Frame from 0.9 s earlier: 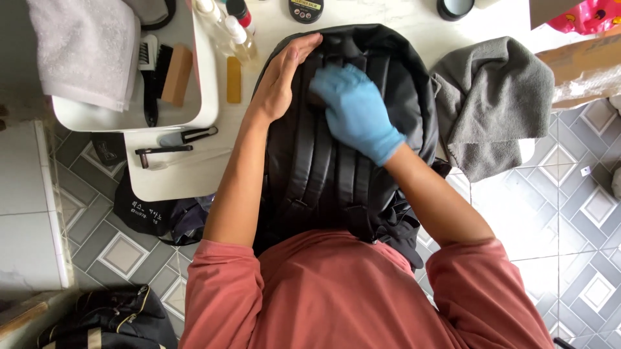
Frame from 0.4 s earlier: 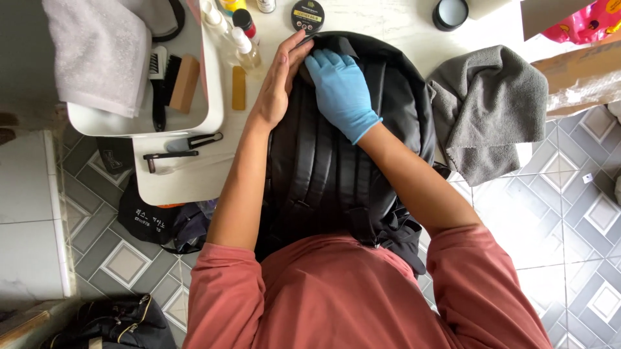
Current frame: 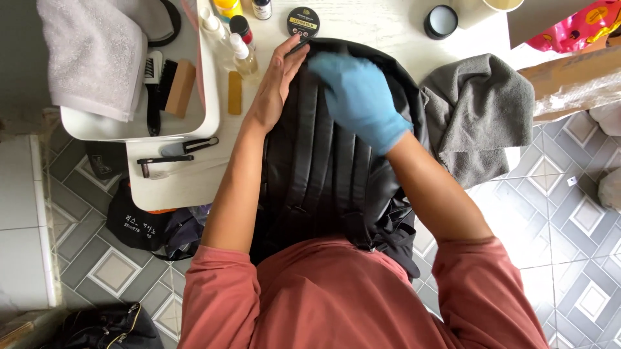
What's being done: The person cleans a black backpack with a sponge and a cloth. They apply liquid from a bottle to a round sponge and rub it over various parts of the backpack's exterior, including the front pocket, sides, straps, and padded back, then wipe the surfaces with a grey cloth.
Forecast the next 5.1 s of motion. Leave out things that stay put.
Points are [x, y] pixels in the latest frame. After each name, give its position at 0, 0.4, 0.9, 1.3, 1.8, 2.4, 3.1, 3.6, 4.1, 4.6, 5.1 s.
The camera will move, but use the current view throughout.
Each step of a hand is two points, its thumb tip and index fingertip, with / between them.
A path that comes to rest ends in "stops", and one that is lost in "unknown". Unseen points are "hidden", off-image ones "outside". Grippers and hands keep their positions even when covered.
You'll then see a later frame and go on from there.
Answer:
dark round sponge: [316, 75] [317, 117] [308, 131] [388, 123] [356, 78] [356, 76] [322, 64] [294, 104] [268, 142] [272, 155] [274, 162]
black backpack: [340, 150] [338, 153] [339, 151] [337, 150] [335, 156] [335, 156] [335, 154] [332, 148] [325, 145] stops
left hand: [277, 58]/[298, 36] [279, 61]/[299, 38] [285, 64]/[301, 40] [355, 106]/[352, 62] [359, 129]/[358, 109] [359, 127]/[359, 108] [288, 112]/[295, 95] [251, 119]/[253, 87] [225, 127]/[249, 89] [219, 125]/[252, 90] [223, 125]/[255, 91]
right hand: [331, 90]/[310, 77] [330, 119]/[319, 117] [328, 146]/[303, 126] [403, 138]/[374, 113] [361, 90]/[353, 64] [370, 86]/[350, 65] [339, 79]/[327, 52] [303, 163]/[278, 161] [287, 163]/[272, 162] [285, 184]/[270, 180] [281, 196]/[267, 189]

